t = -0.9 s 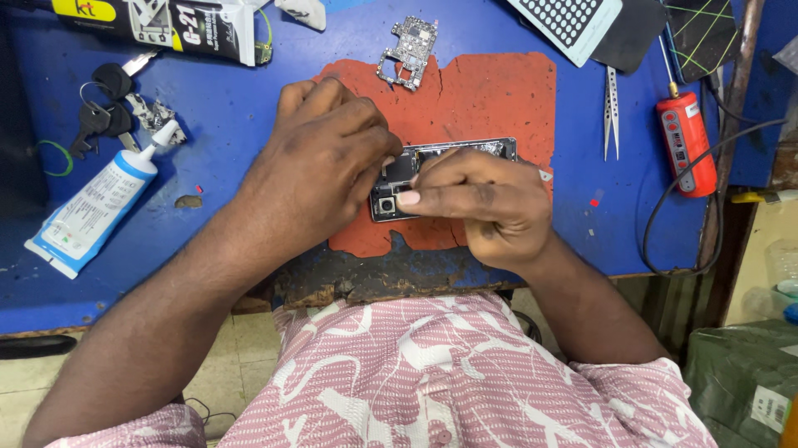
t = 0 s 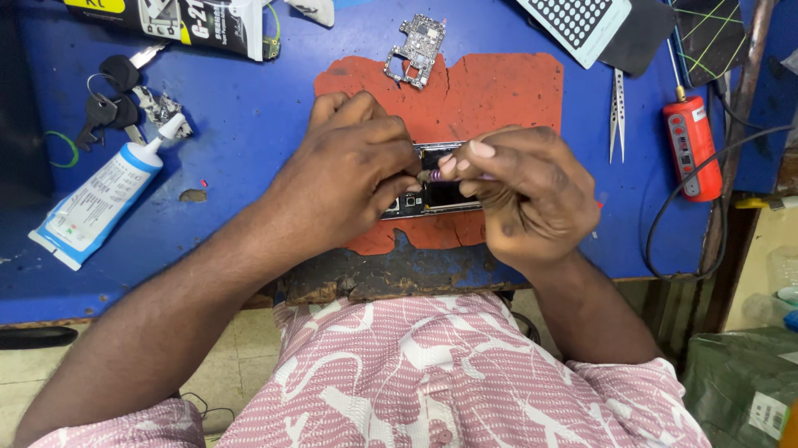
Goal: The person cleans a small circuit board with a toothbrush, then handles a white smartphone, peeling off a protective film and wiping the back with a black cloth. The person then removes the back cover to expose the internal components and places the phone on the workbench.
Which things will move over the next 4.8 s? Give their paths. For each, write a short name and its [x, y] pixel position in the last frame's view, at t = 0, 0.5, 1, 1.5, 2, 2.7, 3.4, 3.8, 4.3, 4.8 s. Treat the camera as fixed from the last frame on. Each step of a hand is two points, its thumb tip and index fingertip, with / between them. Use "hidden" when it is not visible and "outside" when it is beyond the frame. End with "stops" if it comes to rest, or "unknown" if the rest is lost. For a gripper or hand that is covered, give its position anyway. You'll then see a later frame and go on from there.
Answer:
small purple screwdriver: [438, 174] [449, 148] hidden hidden hidden [434, 151] [453, 141] [414, 142] [449, 149] hidden
left hand: [412, 190]/[406, 173] [389, 149]/[391, 139] [386, 150]/[391, 137] [382, 154]/[393, 137] [378, 155]/[396, 137] [385, 161]/[381, 149] [377, 147]/[372, 139] [364, 133]/[366, 128] [361, 126]/[366, 120] [373, 119]/[358, 121]
right hand: [470, 167]/[479, 147] [461, 144]/[456, 115] [436, 164]/[414, 152] [448, 176]/[408, 171] [452, 152]/[405, 151] [450, 146]/[417, 132] [455, 130]/[449, 103] [425, 126]/[402, 97] [414, 166]/[380, 171] [405, 163]/[370, 150]

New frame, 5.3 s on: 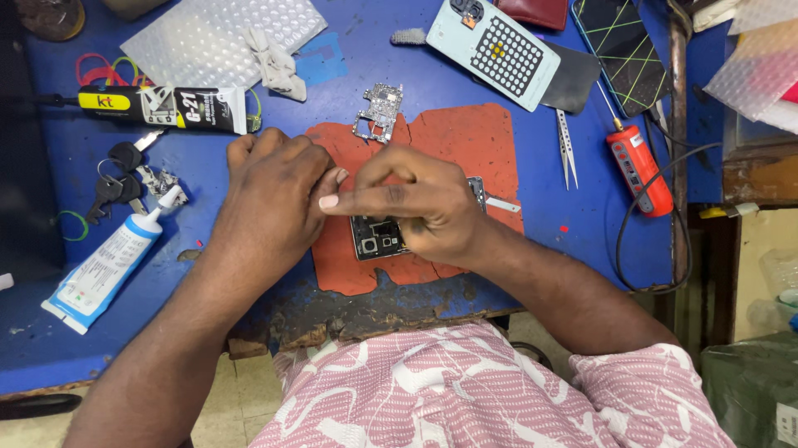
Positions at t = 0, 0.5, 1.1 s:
left hand: [337, 182]/[326, 179] [327, 196]/[334, 179] [330, 201]/[339, 188]

